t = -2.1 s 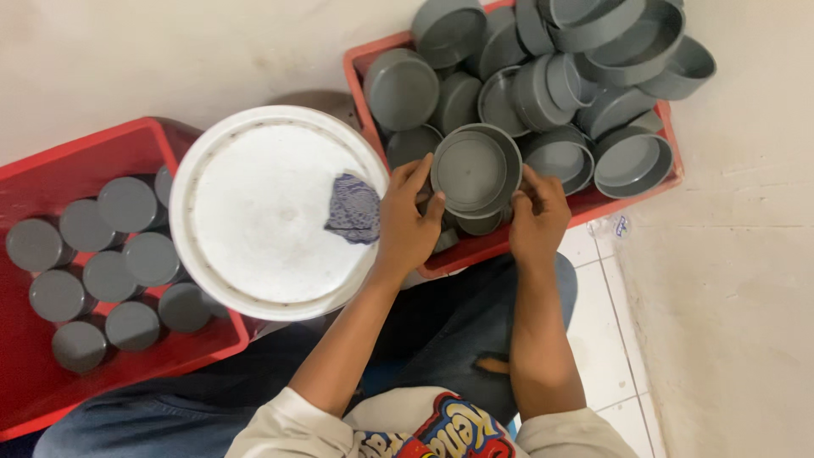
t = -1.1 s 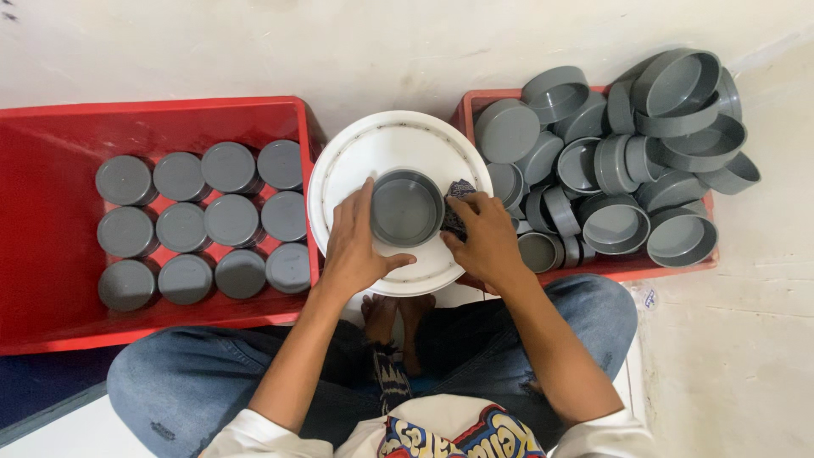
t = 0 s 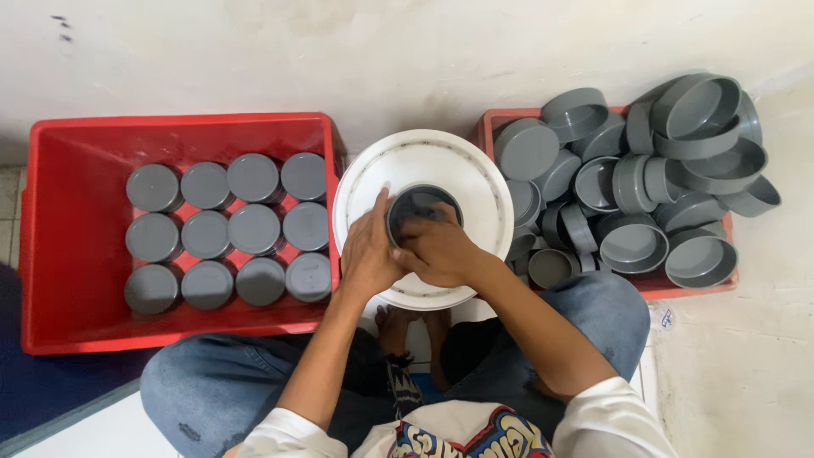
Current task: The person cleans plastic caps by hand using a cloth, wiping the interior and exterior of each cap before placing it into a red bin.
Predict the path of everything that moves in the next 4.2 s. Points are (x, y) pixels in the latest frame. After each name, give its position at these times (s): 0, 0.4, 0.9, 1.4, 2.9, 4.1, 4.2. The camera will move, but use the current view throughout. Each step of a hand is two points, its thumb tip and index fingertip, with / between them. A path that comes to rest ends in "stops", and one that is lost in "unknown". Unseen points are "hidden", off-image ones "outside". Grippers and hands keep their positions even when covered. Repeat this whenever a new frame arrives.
small purple-gray cloth: (424, 215) (422, 211) (406, 231) (440, 205) (408, 214) (443, 213) (415, 243)
left hand: (413, 255)/(383, 187) (417, 263)/(388, 190) (415, 257)/(389, 187) (430, 262)/(387, 186) stops
right hand: (394, 253)/(401, 255) (400, 244)/(401, 232) (408, 253)/(410, 256) (413, 236)/(436, 211) (406, 261)/(403, 248) (434, 253)/(433, 247) (422, 257)/(416, 254)

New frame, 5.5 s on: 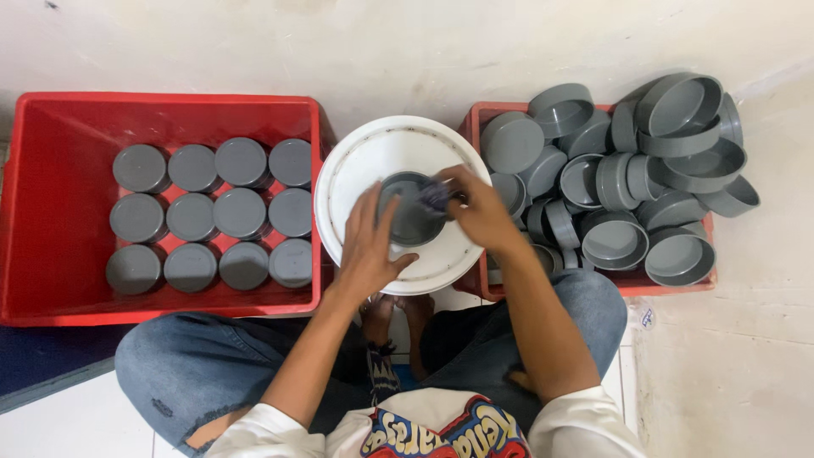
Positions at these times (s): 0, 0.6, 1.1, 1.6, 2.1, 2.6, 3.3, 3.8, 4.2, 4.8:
gray plastic cap: (411, 209) (410, 194) (402, 199) (403, 208) (414, 206) (403, 184) (401, 195) (399, 202) stops
small purple-gray cloth: (436, 196) (424, 198) (410, 161) (413, 174) (442, 195) (412, 246) (439, 185) (431, 188) (430, 199) (428, 202)
left hand: (417, 256)/(399, 195) (403, 219)/(411, 226) (387, 221)/(395, 228) (390, 222)/(402, 228) (388, 222)/(401, 234) (394, 213)/(404, 224) (373, 224)/(365, 207) (376, 237)/(363, 209) (409, 238)/(367, 169) (413, 240)/(367, 172)
right hand: (452, 208)/(435, 176) (436, 215)/(438, 191) (424, 177)/(415, 158) (410, 214)/(395, 188) (448, 184)/(435, 181) (420, 225)/(407, 223) (436, 215)/(421, 199) (428, 221)/(413, 206) (410, 241)/(408, 215) (396, 258)/(410, 217)

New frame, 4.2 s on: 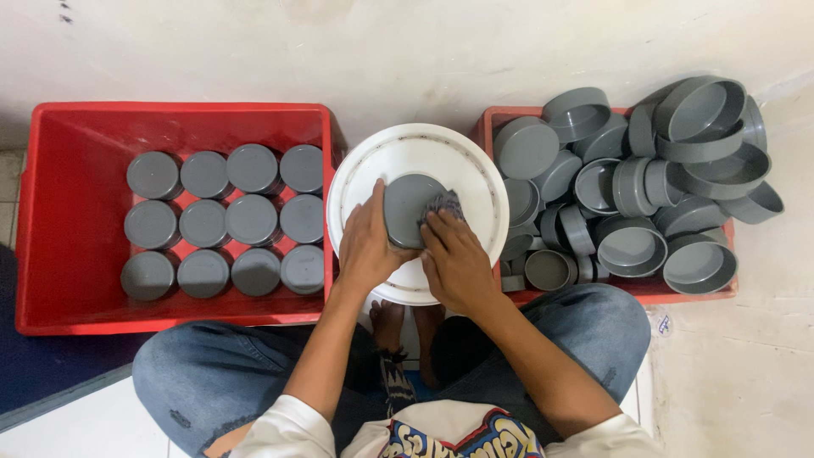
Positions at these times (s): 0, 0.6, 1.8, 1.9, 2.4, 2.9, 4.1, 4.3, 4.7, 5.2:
small purple-gray cloth: (443, 209) (438, 212) (419, 215) (406, 205) (442, 209) (420, 213) (414, 206) (442, 213) (410, 192) (439, 181)
left hand: (421, 248)/(378, 178) (425, 250)/(378, 182) (408, 246)/(374, 185) (404, 248)/(374, 186) (416, 255)/(368, 182) (412, 254)/(368, 184) (410, 255)/(370, 185) (420, 254)/(371, 184) (396, 247)/(372, 186) (417, 256)/(370, 186)
right hand: (423, 252)/(420, 225) (408, 269)/(422, 226) (393, 285)/(400, 237) (385, 271)/(385, 226) (411, 261)/(424, 220) (392, 276)/(398, 234) (384, 269)/(388, 229) (413, 264)/(422, 230) (380, 252)/(383, 213) (403, 228)/(416, 194)

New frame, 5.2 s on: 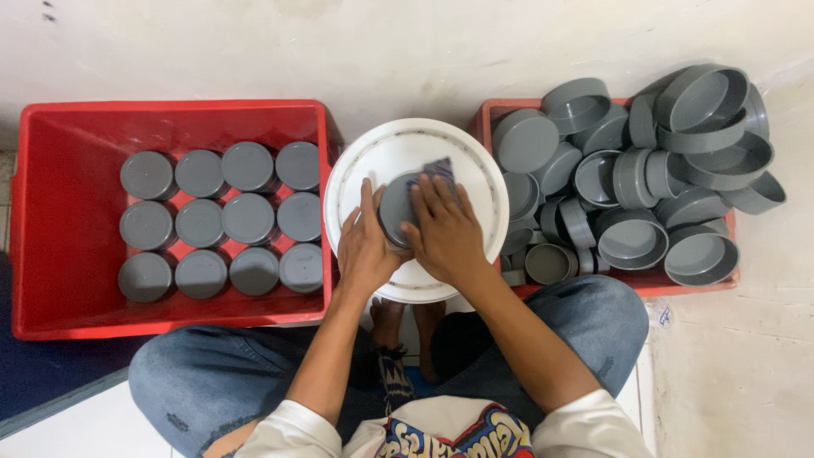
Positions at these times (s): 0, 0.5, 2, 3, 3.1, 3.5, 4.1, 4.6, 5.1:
gray plastic cap: (415, 210) (416, 211) (416, 210) (407, 210) (411, 214) (410, 216) (335, 211) (374, 212) (258, 211)
small purple-gray cloth: (435, 176) (416, 175) (411, 207) (458, 178) stops
left hand: (415, 251)/(366, 181) (403, 242)/(368, 183) (406, 248)/(362, 183) (417, 255)/(373, 214) (417, 264)/(382, 234) (397, 258)/(379, 192) (317, 262)/(291, 190) (365, 255)/(344, 191) (251, 267)/(212, 196)
right hand: (400, 223)/(412, 189) (384, 232)/(392, 192) (385, 272)/(386, 229) (434, 226)/(435, 211) (436, 219)/(437, 201) (426, 259)/(433, 210) (362, 251)/(354, 203) (388, 253)/(381, 199) (279, 255)/(263, 195)

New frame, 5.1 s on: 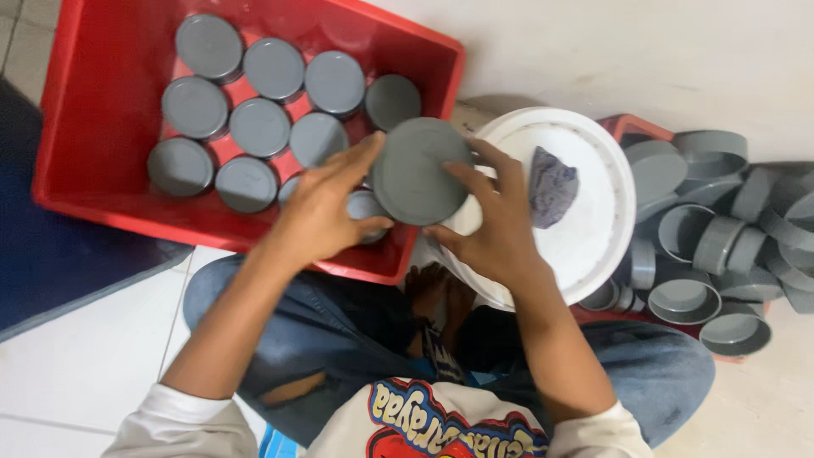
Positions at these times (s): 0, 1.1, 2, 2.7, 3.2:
gray plastic cap: (421, 172) (307, 201) stops
left hand: (385, 228)/(384, 137) (287, 207)/(285, 192) (287, 199)/(278, 167) (442, 234)/(463, 151) (625, 276)/(697, 224)
right hand: (428, 228)/(449, 162) (320, 230)/(316, 203) (331, 220)/(337, 193) (447, 208)/(467, 158) (657, 261)/(708, 234)

